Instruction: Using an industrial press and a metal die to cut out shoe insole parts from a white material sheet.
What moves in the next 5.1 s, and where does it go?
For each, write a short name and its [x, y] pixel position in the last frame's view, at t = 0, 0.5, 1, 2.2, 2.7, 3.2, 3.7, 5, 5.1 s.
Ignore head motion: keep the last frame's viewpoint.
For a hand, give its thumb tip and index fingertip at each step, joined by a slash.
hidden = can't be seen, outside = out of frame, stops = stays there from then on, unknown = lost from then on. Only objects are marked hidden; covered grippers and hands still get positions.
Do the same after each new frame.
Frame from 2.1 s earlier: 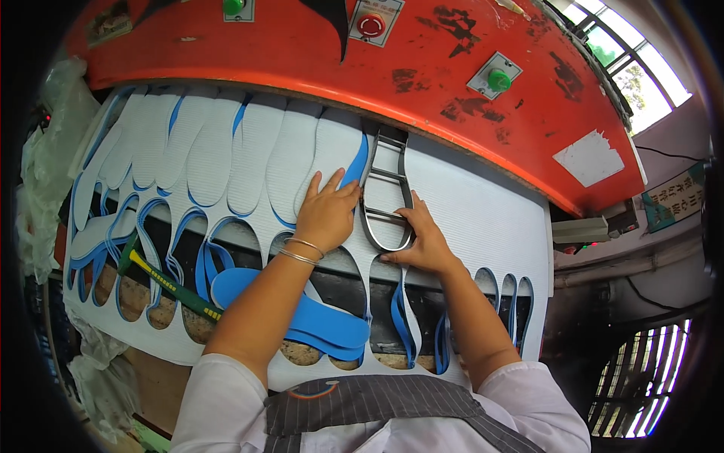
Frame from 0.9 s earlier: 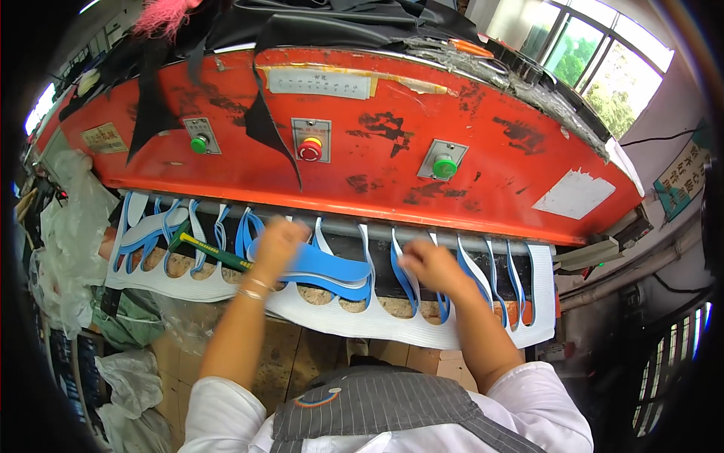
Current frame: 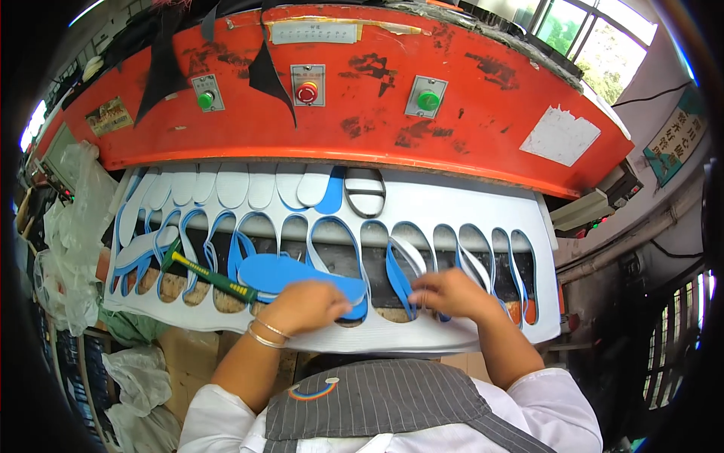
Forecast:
metal insole cutting die: [364, 190] [360, 195] [361, 190] [464, 212] [410, 189] [396, 194] [400, 206] hidden hidden
white and blue material sheet: [328, 247] [338, 250] [338, 250] [338, 250] [338, 250] [339, 227] [340, 236] [376, 208] [374, 205]
left hand: [347, 307]/[337, 309] [363, 247]/[355, 241] [356, 226]/[352, 220] [391, 169]/[394, 157] [381, 170]/[386, 157] [364, 170]/[369, 158] [372, 184]/[366, 183] [435, 231]/[417, 239] [430, 226]/[413, 233]
right hand: [412, 299]/[416, 290] [374, 244]/[373, 238] [357, 190]/[344, 175] [476, 218]/[488, 192] [414, 226]/[421, 201] [390, 239]/[396, 202] [405, 235]/[410, 188] [449, 237]/[465, 234] [443, 232]/[461, 231]

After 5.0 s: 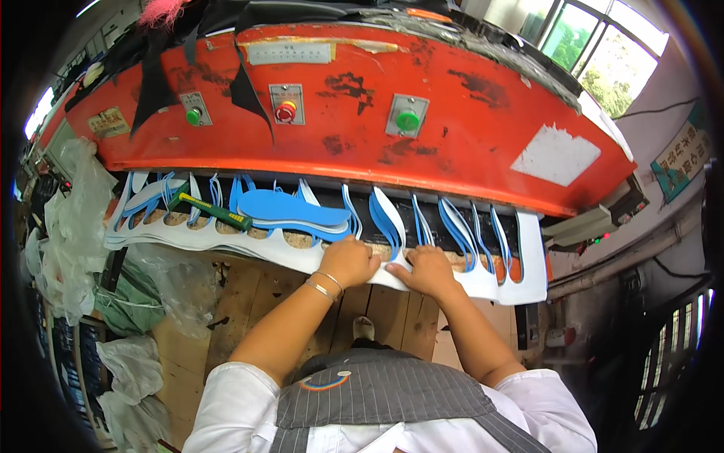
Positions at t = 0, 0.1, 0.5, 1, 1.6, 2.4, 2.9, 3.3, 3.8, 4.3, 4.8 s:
metal insole cutting die: hidden hidden [369, 184] [359, 185] [365, 190] [467, 218] [452, 216] [402, 198] [397, 198] [402, 215] hidden
white and blue material sheet: [328, 232] [327, 229] [318, 227] [336, 241] [336, 241] [336, 241] [336, 241] [336, 241] [334, 224] [320, 245] [320, 245]
left hand: [378, 259]/[363, 262] [374, 254]/[361, 255] [355, 277]/[346, 276] [359, 235]/[357, 232] [365, 230]/[361, 225] [405, 207]/[396, 192] [387, 192]/[389, 178] [377, 220]/[382, 204] [373, 218]/[381, 203] [233, 135]/[209, 128] [234, 149]/[225, 136]
right hand: [388, 269]/[411, 262] [383, 262]/[407, 258] [383, 288]/[390, 280] [367, 238]/[367, 233] [364, 190]/[355, 185] [468, 200]/[475, 197] [451, 265]/[459, 233] [401, 247]/[412, 212] [400, 247]/[409, 212] [394, 157]/[411, 132] [403, 173]/[417, 158]

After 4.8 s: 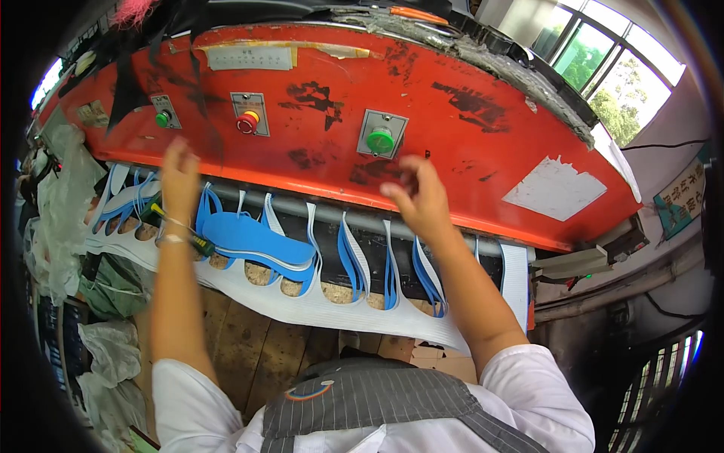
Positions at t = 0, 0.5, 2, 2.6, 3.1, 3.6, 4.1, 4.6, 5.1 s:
metal insole cutting die: hidden hidden [386, 183] [462, 158] [424, 207] [419, 202] [418, 210] [411, 190] hidden
white and blue material sheet: [305, 260] [317, 287] [384, 214] [384, 214] [384, 214] [384, 214] [346, 233] [303, 224] [303, 224]
left hand: [193, 155]/[185, 140] [365, 309]/[352, 310] [376, 236]/[370, 230] [387, 231]/[374, 201] [392, 181]/[397, 169] [390, 185]/[395, 173] [392, 185]/[392, 177] [196, 117]/[185, 104] [250, 172]/[251, 159]
right hand: [383, 188]/[401, 171] [392, 317]/[411, 316] [378, 205]/[353, 185] [459, 135]/[458, 126] [435, 193]/[437, 194] [411, 258]/[421, 219] [412, 260]/[420, 220] [367, 147]/[386, 116] [379, 223]/[393, 217]

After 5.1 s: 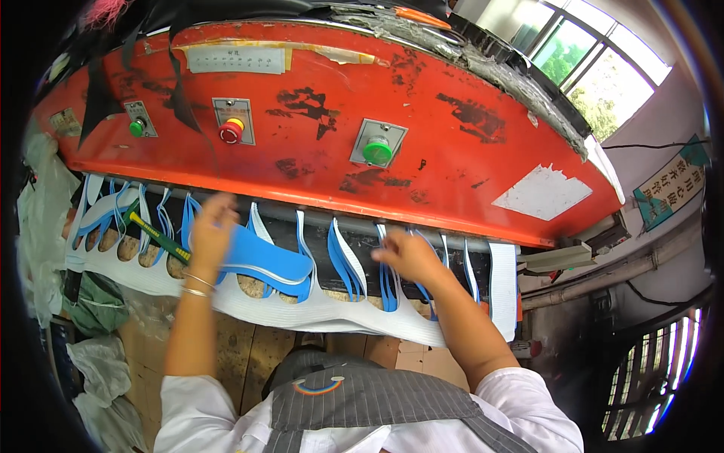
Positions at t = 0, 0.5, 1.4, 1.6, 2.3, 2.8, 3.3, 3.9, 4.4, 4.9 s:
metal insole cutting die: hidden hidden [421, 266] [444, 254] [429, 245] [494, 240] [453, 244] [457, 250] [455, 262] hidden
white and blue material sheet: [288, 266] [323, 282] [341, 288] [341, 288] [341, 288] [341, 288] [341, 288] [341, 288] [351, 290] [352, 283]
left hand: [230, 213]/[230, 196] [387, 312]/[371, 312] [409, 299]/[401, 296] [429, 291]/[420, 288] [436, 284]/[431, 260] [430, 288]/[410, 266] [418, 226]/[419, 210] [419, 268]/[423, 251] [421, 269]/[425, 250] [131, 153]/[107, 154]
right hand: [375, 257]/[387, 247] [400, 305]/[411, 309] [410, 298]/[415, 293] [429, 291]/[434, 286] [414, 239]/[406, 235] [489, 227]/[492, 220] [454, 223]/[452, 219] [447, 295]/[451, 260] [449, 292]/[452, 258] [392, 233]/[413, 189]

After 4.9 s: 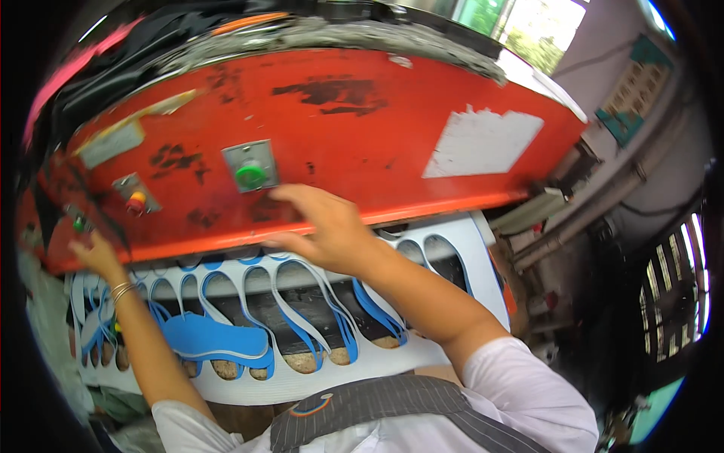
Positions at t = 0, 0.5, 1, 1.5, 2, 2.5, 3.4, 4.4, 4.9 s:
metal insole cutting die: hidden hidden hidden [413, 249] [410, 263] [398, 265] [435, 261] [432, 258] [438, 232]
white and blue material sheet: [283, 311] [283, 311] [350, 303] [396, 326] [396, 326] [396, 326] [396, 326] [381, 321] [335, 304]
left hand: [90, 230]/[73, 235] [216, 295]/[216, 282] [394, 336]/[383, 339] [436, 314]/[432, 302] [430, 311]/[424, 311] [425, 315]/[420, 314] [399, 240]/[395, 225] [397, 234]/[394, 219] [185, 221]/[185, 216]
right hand: [268, 244]/[276, 190] [344, 306]/[357, 295] [392, 331]/[400, 329] [440, 293]/[439, 280] [437, 311]/[438, 306] [404, 274]/[374, 264] [449, 243]/[444, 234] [450, 306]/[444, 269] [406, 284]/[400, 241]

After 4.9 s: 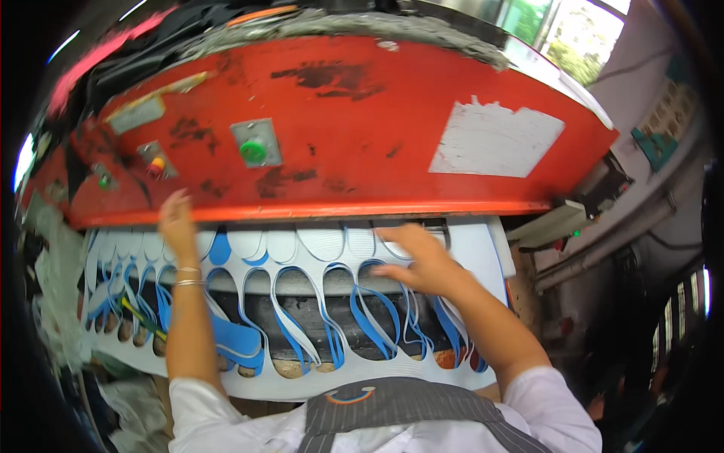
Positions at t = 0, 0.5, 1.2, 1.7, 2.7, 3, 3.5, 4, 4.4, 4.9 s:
metal insole cutting die: [430, 231] [430, 231] [430, 231] [430, 231] [430, 246] [424, 246] [449, 237] [462, 258] [464, 248] [461, 249]
white and blue material sheet: [288, 300] [288, 300] [371, 294] [385, 283] [385, 283] [385, 283] [385, 283] [385, 283] [385, 283] [401, 303]
left hand: [182, 198]/[183, 193] [86, 216]/[81, 199] [376, 319]/[364, 327] [421, 307]/[415, 303] [442, 303]/[439, 299] [445, 296]/[441, 293] [453, 295]/[431, 261] [431, 236]/[431, 219] [442, 278]/[443, 257] [445, 278]/[447, 258]
right hand: [378, 277]/[377, 232] [215, 202]/[223, 181] [374, 327]/[377, 325] [445, 272]/[443, 258] [453, 292]/[449, 289] [426, 244]/[405, 233] [444, 236]/[444, 226] [466, 242]/[471, 234] [475, 300]/[480, 254] [466, 299]/[476, 263]

